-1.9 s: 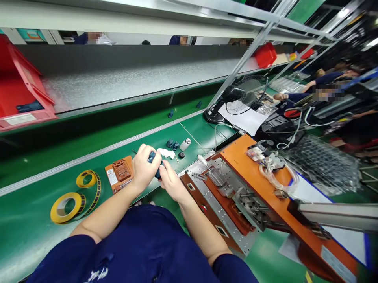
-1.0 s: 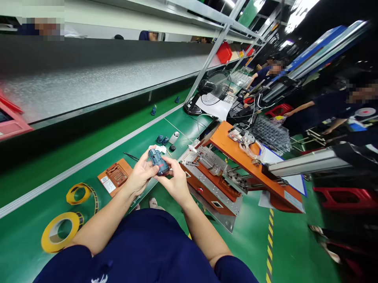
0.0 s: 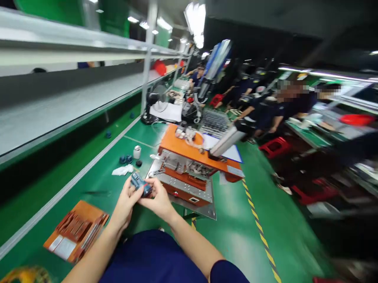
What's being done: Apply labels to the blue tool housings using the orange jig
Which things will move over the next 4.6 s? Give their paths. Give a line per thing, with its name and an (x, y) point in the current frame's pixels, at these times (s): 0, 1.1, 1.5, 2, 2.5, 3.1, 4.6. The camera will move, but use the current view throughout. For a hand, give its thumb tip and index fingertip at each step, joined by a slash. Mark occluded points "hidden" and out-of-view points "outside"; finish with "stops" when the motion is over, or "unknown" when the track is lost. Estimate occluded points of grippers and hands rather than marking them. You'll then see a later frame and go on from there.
blue tool housing: (141, 185) (170, 189) (171, 196) (173, 200) (170, 203) (168, 205) (173, 207)
left hand: (142, 185)/(138, 173) (179, 191)/(172, 183) (175, 196)/(171, 191) (175, 205)/(171, 195) (169, 209)/(167, 199) (169, 211)/(167, 201) unknown
right hand: (135, 202)/(144, 183) (167, 203)/(171, 187) (164, 208)/(170, 191) (178, 195)/(175, 194) (172, 200)/(174, 199) (170, 204)/(171, 201) (173, 206)/(173, 203)

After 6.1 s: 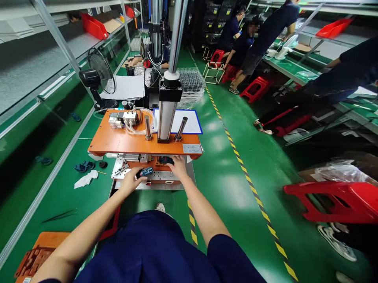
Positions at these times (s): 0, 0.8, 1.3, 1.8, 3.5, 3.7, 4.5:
blue tool housing: (166, 160) hidden hidden (161, 204) outside stops
blue tool housing: (43, 160) (43, 160) (43, 160) (43, 160) (28, 178) (16, 195) (10, 281)
orange jig with clear hinged lid: (38, 258) (38, 258) (38, 258) (38, 258) (38, 258) (38, 258) (49, 265)
left hand: (146, 177)/(145, 169) (162, 161)/(159, 157) (113, 163)/(114, 168) (126, 209)/(124, 204) unknown

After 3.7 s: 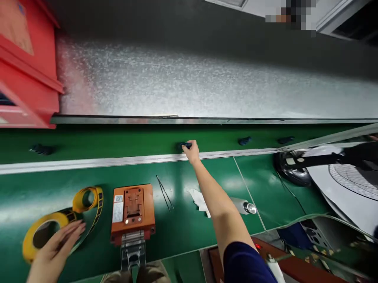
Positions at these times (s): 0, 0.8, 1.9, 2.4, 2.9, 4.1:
blue tool housing: (185, 146) (134, 218) (135, 202) stops
black tweezers: (165, 193) (165, 193) (163, 193) (162, 193) (164, 193) (116, 191)
yellow label roll with curled strip: (46, 237) (46, 237) (46, 237) (52, 229) (49, 231) (44, 237)
left hand: (82, 226)/(83, 221) (120, 253)/(114, 238) (93, 237)/(94, 225) (65, 242)/(63, 226) (87, 182)/(90, 174) (96, 207)/(94, 214)
right hand: (181, 145)/(185, 142) (133, 234)/(133, 203) (162, 202)/(167, 195) (162, 202)/(167, 197) (165, 202)/(168, 200) (106, 199)/(111, 193)

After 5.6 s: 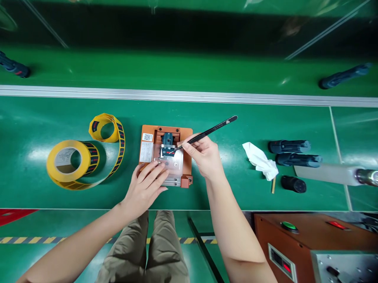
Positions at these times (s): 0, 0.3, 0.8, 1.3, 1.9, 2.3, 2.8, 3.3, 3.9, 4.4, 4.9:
black tweezers: (207, 133) (208, 132) (208, 132) (244, 135) (206, 142) stops
left hand: (164, 185)/(168, 173) (162, 184)/(169, 172) (165, 181)/(171, 162) (171, 166)/(167, 139) (158, 209)/(163, 196) (156, 195)/(157, 176) (155, 194)/(156, 177) (155, 194)/(154, 178) unknown
right hand: (183, 144)/(184, 142) (183, 144)/(185, 143) (182, 143)/(185, 142) (220, 141)/(220, 135) (180, 168)/(168, 160) (176, 162)/(165, 156) (171, 157)/(160, 152) (160, 166)/(174, 149) unknown

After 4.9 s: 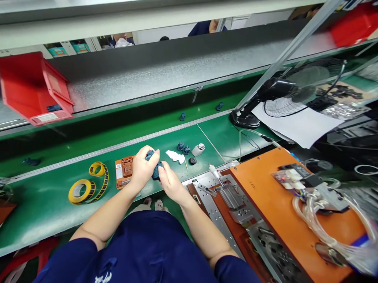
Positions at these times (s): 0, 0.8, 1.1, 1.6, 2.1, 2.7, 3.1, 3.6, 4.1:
blue tool housing: (154, 164) (155, 157) (155, 160) (167, 173) (200, 206) (220, 235) (210, 241) (200, 233) (197, 231)
left hand: (158, 150)/(154, 158) (150, 157)/(159, 144) (153, 167)/(162, 147) (164, 171)/(174, 160) (197, 202)/(200, 184) (221, 239)/(218, 225) (207, 249)/(209, 228) (197, 242)/(203, 227) (195, 241)/(200, 225)
right hand: (160, 166)/(154, 167) (149, 170)/(161, 154) (153, 171)/(161, 157) (155, 184)/(173, 175) (185, 216)/(203, 205) (206, 245)/(225, 236) (211, 243)/(218, 232) (200, 235)/(203, 229) (198, 233)/(203, 229)

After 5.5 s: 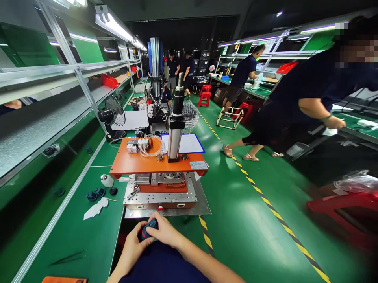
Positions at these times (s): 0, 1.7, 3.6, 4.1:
left hand: (153, 237)/(149, 224) (153, 236)/(151, 224) (168, 181)/(163, 180) unknown
right hand: (149, 231)/(149, 223) (159, 218)/(160, 212) (203, 195)/(200, 197) unknown

